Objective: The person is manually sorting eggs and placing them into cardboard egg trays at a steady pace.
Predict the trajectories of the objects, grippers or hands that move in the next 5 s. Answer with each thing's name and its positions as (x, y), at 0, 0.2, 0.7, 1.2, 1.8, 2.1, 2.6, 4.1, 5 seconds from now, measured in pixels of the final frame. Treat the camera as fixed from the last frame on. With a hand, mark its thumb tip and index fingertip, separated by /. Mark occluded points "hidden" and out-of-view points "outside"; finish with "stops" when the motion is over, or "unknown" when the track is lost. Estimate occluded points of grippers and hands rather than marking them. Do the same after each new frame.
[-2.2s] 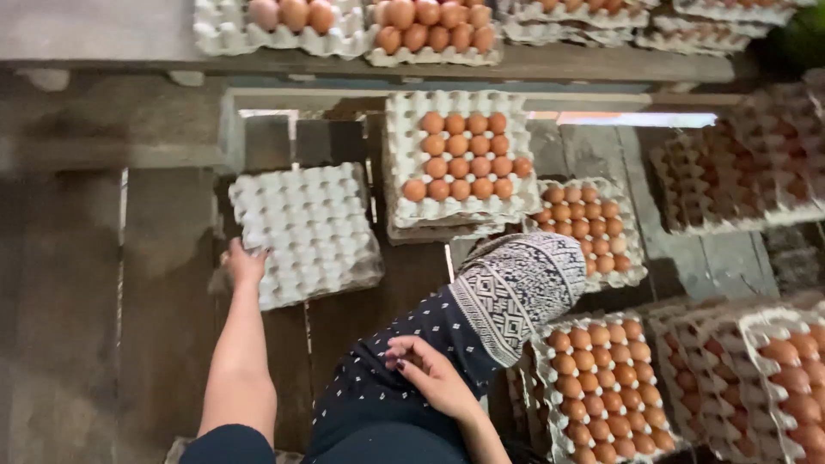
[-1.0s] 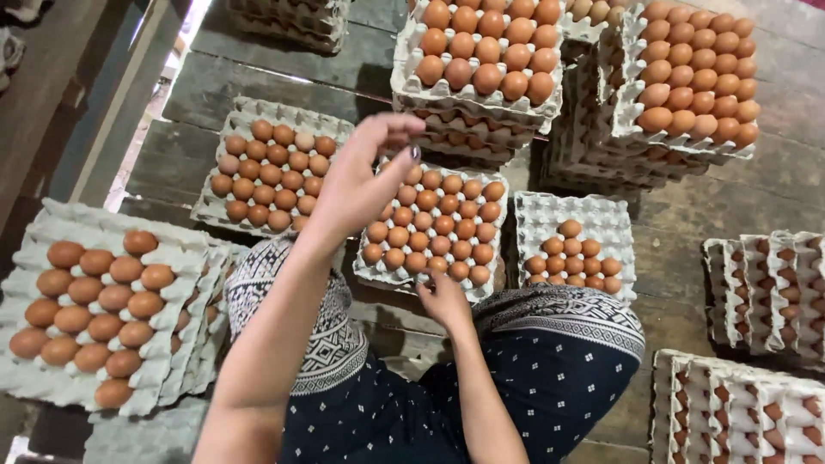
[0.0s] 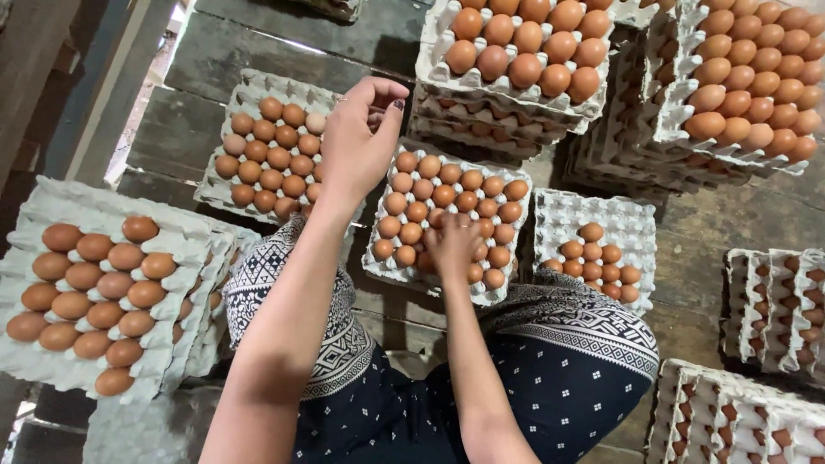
brown egg: (411, 233) (410, 231) (430, 221) (481, 273) (645, 309) (616, 281) (622, 227) (618, 233) (618, 233)
left hand: (393, 107)/(407, 99) (398, 111)/(411, 103) (387, 118)/(401, 110) (416, 128)/(424, 117) (502, 246)/(508, 236) (511, 299)/(523, 274) (454, 278)/(457, 257) (490, 306)/(487, 303) (483, 227)/(483, 228)
right hand: (431, 232)/(442, 219) (400, 241)/(422, 214) (444, 226)/(442, 214) (503, 239)/(485, 257) (668, 306)/(643, 293) (632, 273)/(622, 276) (622, 228)/(629, 225) (508, 235)/(515, 215) (497, 257)/(515, 251)

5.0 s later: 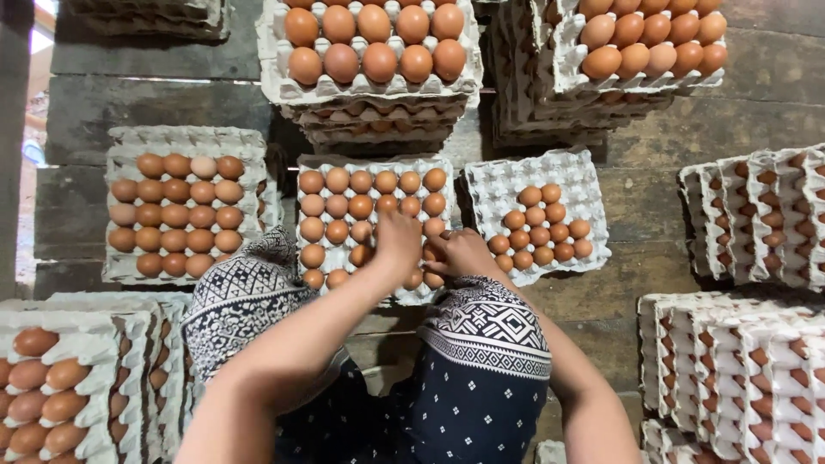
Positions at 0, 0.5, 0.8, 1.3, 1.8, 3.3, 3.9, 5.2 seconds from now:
brown egg: (361, 206) (361, 206) (377, 202) (455, 232) (470, 236) hidden (516, 207) (516, 207)
brown egg: (363, 283) (363, 283) (363, 283) (363, 283) (363, 283) (363, 283) (365, 283) (562, 190)
left hand: (406, 235)/(407, 235) (367, 197)/(370, 197) (399, 196)/(380, 198) (466, 208)/(473, 215) (459, 243)/(467, 221) (477, 406)/(473, 376) (477, 455)/(474, 439) (457, 388)/(459, 389)
right hand: (426, 263)/(442, 252) (471, 265)/(472, 245) (514, 283)/(512, 270) (486, 250)/(472, 240) (474, 231)/(476, 218) (495, 225)/(487, 205) (362, 283)/(356, 277) (566, 188)/(565, 175)

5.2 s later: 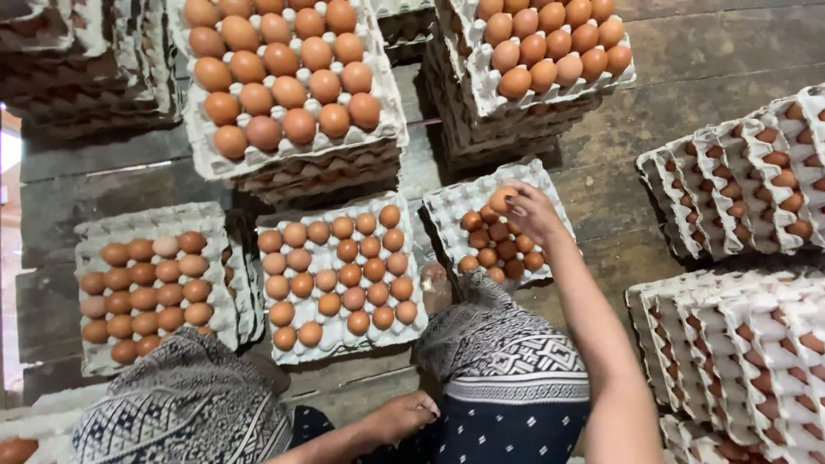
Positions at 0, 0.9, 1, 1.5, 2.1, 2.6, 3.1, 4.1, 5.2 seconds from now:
brown egg: (504, 200) (532, 223) stops
brown egg: (374, 269) (374, 269) (374, 269) (374, 269) (374, 269) (364, 277) (344, 309) (416, 212) (470, 257)
left hand: (433, 415)/(437, 416) (424, 395)/(428, 394) (426, 393)/(430, 395) (437, 447)/(446, 432) outside/(417, 445) (402, 459)/(403, 424) (402, 434)/(401, 399) (379, 377)/(371, 356) (367, 318)/(351, 300)
right hand: (506, 198)/(504, 185) (531, 221)/(532, 203) (526, 215)/(525, 191) (429, 275)/(417, 256) (396, 278)/(370, 260) (371, 290)/(366, 262) (344, 302)/(330, 312) (418, 192)/(407, 194) (466, 262)/(460, 254)

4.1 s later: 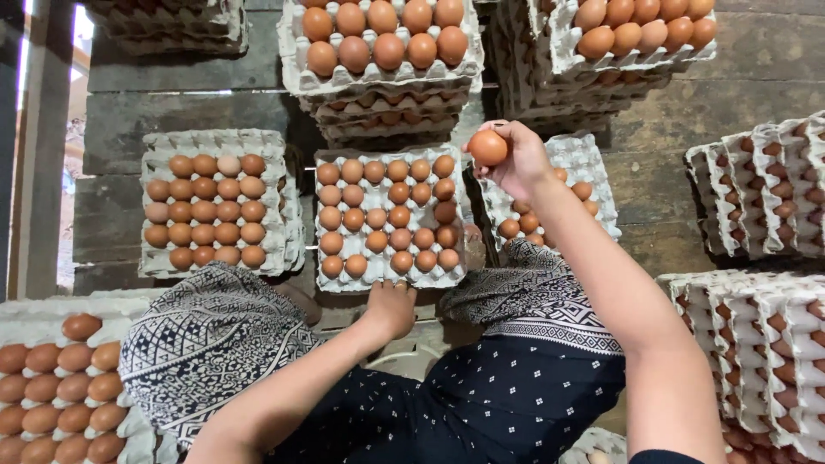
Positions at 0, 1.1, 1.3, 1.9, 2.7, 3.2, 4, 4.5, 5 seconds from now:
brown egg: (487, 147) (512, 217) hidden hidden (500, 213) stops
brown egg: (400, 238) (400, 238) (403, 248) (374, 210) (254, 199) (251, 200) (289, 191) (281, 194) (312, 201)
brown egg: (446, 236) (446, 236) (446, 236) (446, 236) (446, 239) (393, 214) (437, 185) (409, 193) (421, 208)
left hand: (413, 314)/(407, 295) (407, 260)/(394, 240) (408, 262)/(392, 241) (370, 204)/(380, 214) (242, 189)/(265, 178) (238, 188)/(263, 177) (278, 180)/(297, 173) (269, 177)/(288, 177) (310, 191)/(313, 179)
right hand: (493, 127)/(480, 129) (507, 221)/(502, 214) (504, 232)/(498, 217) (484, 212)/(481, 204) (442, 246)/(441, 233) (402, 217)/(386, 191) (440, 157)/(421, 165) (399, 168)/(394, 176) (407, 186)/(409, 190)

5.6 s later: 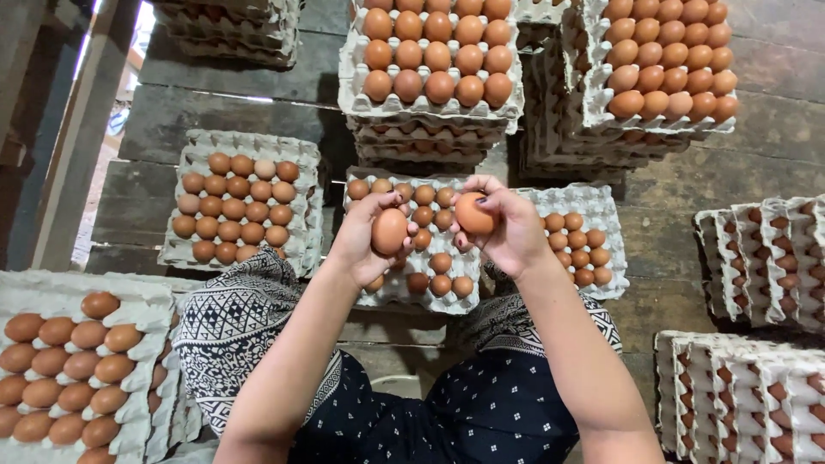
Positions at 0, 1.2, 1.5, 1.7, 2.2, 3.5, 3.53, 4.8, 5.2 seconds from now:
brown egg: (389, 231) (377, 232) (380, 235) (385, 231) (365, 220) (321, 216) (319, 219) (284, 227) (299, 219)
brown egg: (476, 213) (535, 192) (542, 204) (523, 225) stops
left hand: (396, 196)/(399, 201) (372, 207)/(380, 205) (374, 213)/(381, 210) (380, 208)/(386, 206) (356, 199)/(364, 198) (307, 197)/(315, 191) (305, 199)/(312, 193) (265, 207)/(272, 203) (282, 201)/(287, 198)
right hand: (483, 202)/(465, 187) (521, 203)/(533, 177) (535, 212)/(547, 193) (515, 221)/(525, 219) (504, 231)/(519, 222) (421, 203)/(424, 184) (421, 203)/(424, 183) (381, 193)/(389, 184) (369, 185)/(381, 178)

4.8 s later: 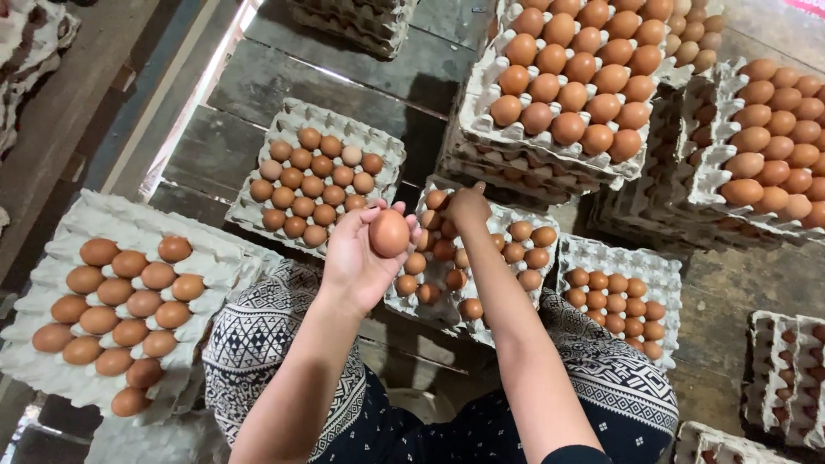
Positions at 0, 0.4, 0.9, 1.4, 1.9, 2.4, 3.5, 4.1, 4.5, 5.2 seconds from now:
brown egg: (389, 233) (408, 231) (451, 243) (493, 295) (511, 283) (501, 292) (508, 277) (472, 250) (456, 248) (461, 248)
brown egg: hidden hidden (558, 291) (609, 302) (599, 323) (631, 317) (669, 310) (667, 316) (672, 309) (679, 297)
light brown egg: hidden (457, 200) (519, 242) (547, 250) (553, 251) (568, 258) (627, 255) (665, 292) (660, 288) (645, 286)
left hand: (378, 209)/(384, 206) (398, 209)/(401, 205) (449, 209)/(455, 214) (535, 253)/(541, 247) (559, 284)/(565, 228) (539, 252)/(545, 259) (522, 247)/(538, 238) (475, 225)/(480, 227) (458, 228)/(461, 227) (463, 227)/(467, 226)
right hand: (455, 209)/(463, 202) (455, 202)/(465, 196) (539, 233)/(516, 232) (545, 282)/(570, 232) (587, 264)/(560, 237) (571, 290)/(596, 239) (628, 271)/(642, 236) (658, 293)/(677, 290) (659, 293)/(670, 280) (668, 283)/(672, 286)

